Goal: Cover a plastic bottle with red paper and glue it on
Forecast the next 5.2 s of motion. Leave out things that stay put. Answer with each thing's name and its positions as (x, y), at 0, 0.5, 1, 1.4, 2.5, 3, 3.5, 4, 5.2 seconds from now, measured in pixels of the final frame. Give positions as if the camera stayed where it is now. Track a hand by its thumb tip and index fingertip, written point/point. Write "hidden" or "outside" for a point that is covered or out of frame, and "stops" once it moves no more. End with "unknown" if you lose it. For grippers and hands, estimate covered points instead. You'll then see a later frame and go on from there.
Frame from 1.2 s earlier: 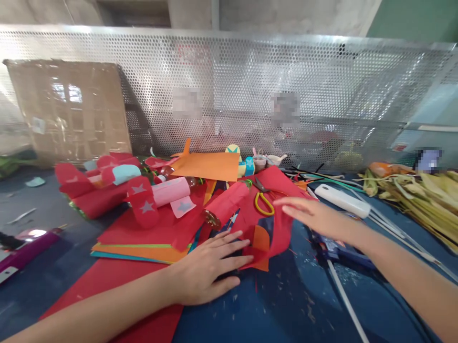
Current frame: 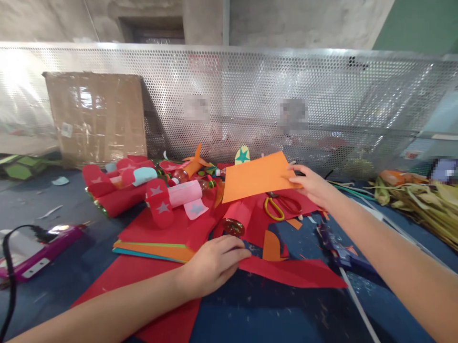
red paper offcut: (286, 271) (287, 176) (296, 181) (293, 187) stops
orange paper sheet: (258, 177) (288, 267) (281, 303) (276, 303) (287, 292) (282, 302) (277, 304) stops
left hand: (237, 259)/(252, 258) (247, 160)/(250, 159) (277, 181)/(283, 178) (275, 207)/(268, 180) (260, 224)/(261, 207) (250, 237)/(254, 235) (243, 239)/(255, 246) (246, 243)/(256, 252) (246, 246)/(256, 254)
right hand: (286, 179)/(282, 170) (317, 274)/(309, 280) (323, 306)/(315, 316) (319, 297)/(306, 296) (307, 242)/(303, 234) (309, 257)/(297, 242) (321, 262)/(294, 262) (331, 278)/(291, 267) (337, 280)/(297, 269)

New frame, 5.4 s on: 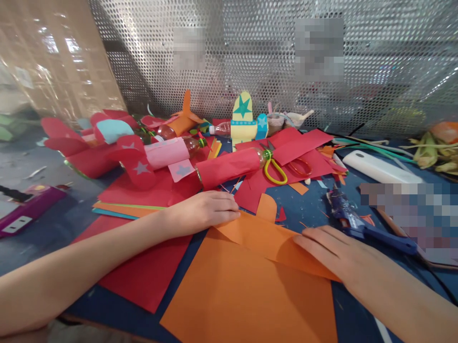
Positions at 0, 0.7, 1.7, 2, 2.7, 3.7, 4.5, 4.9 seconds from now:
orange paper sheet: (252, 283) (254, 287) (252, 292) (253, 292) (254, 291) (253, 287) (269, 240) (267, 248)
right hand: (337, 252)/(292, 242) (317, 237)/(290, 235) (278, 228)/(261, 220) (302, 236)/(278, 229) (349, 259)/(328, 253) (288, 231)/(289, 241) (322, 194)/(310, 213) (314, 205)/(311, 212)

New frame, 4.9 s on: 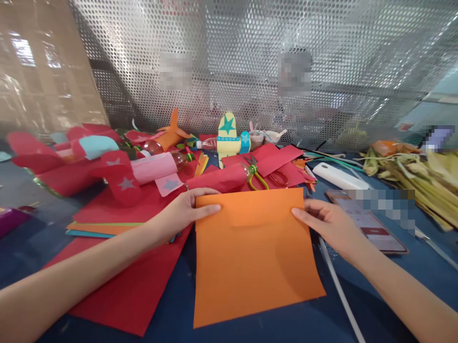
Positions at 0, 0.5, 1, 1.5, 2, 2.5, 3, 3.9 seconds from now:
orange paper sheet: (254, 252) (253, 267) (248, 270) (241, 293) (254, 310) (246, 300) (241, 295) (241, 297)
left hand: (224, 206)/(221, 198) (227, 216)/(224, 206) (225, 207)/(225, 212) (228, 223)/(226, 226) (244, 244)/(241, 254) (234, 225)/(233, 232) (232, 215)/(228, 228) (234, 223)/(232, 229)
right hand: (290, 210)/(289, 217) (290, 209)/(290, 212) (285, 218)/(283, 220) (277, 244)/(282, 255) (263, 260)/(269, 275) (267, 250)/(278, 265) (268, 247)/(279, 263) (268, 250)/(280, 266)

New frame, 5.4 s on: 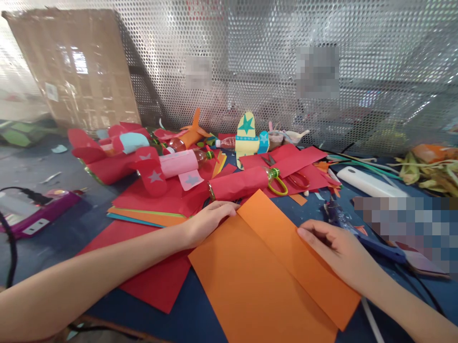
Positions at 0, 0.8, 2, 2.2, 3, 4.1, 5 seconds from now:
orange paper sheet: (270, 272) (264, 269) (265, 268) (262, 269) (261, 274) (254, 257) (255, 255)
left hand: (238, 216)/(245, 217) (253, 209)/(252, 220) (257, 219)/(254, 207) (257, 217)/(254, 205) (253, 220)/(254, 205) (236, 187)/(241, 198) (243, 204)/(242, 207)
right hand: (298, 229)/(297, 245) (299, 228)/(298, 241) (299, 227)/(299, 240) (296, 230)/(294, 237) (307, 227)/(288, 219) (301, 223)/(298, 226) (357, 201)/(292, 217)

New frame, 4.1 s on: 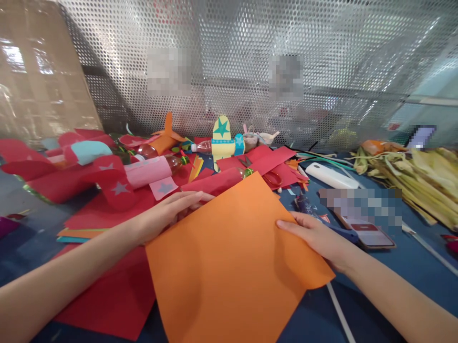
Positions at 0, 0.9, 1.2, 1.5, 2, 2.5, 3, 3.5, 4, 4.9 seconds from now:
orange paper sheet: (229, 262) (228, 261) (243, 250) (236, 273) (239, 287) (249, 291) (250, 292) (251, 293) (250, 289) (248, 282)
left hand: (207, 193)/(216, 203) (215, 210)/(216, 213) (212, 209)/(210, 202) (214, 210)/(218, 201) (219, 232)/(222, 228) (217, 238)/(226, 232) (210, 232)/(227, 239) (211, 234)/(227, 239) (209, 238)/(227, 239) (216, 229)/(224, 230)
right hand: (273, 222)/(271, 225) (313, 196)/(262, 217) (291, 213)/(278, 189) (279, 221)/(268, 208) (270, 238)/(267, 239) (276, 235)/(265, 233) (280, 239)/(264, 238) (288, 235)/(267, 240) (296, 241)/(266, 239) (281, 229)/(269, 233)

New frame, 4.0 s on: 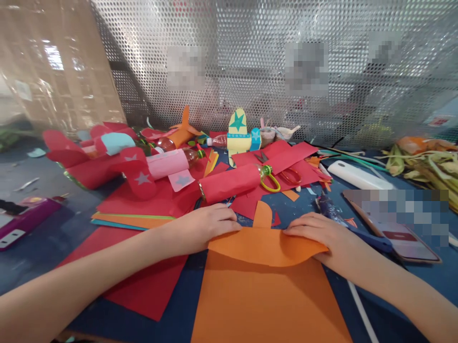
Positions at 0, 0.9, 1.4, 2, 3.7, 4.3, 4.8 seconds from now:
orange paper sheet: (266, 286) (264, 279) (264, 282) (266, 283) (265, 292) (265, 297) (267, 296)
left hand: (225, 231)/(243, 233) (232, 223)/(240, 225) (224, 225)/(244, 229) (223, 222)/(242, 229) (218, 249)/(240, 232) (238, 273)/(240, 232) (236, 260)/(235, 230)
right hand: (316, 242)/(283, 237) (301, 229)/(286, 231) (310, 231)/(284, 236) (315, 239)/(277, 239) (315, 230)/(292, 232) (271, 239)/(249, 227) (312, 241)/(288, 232)

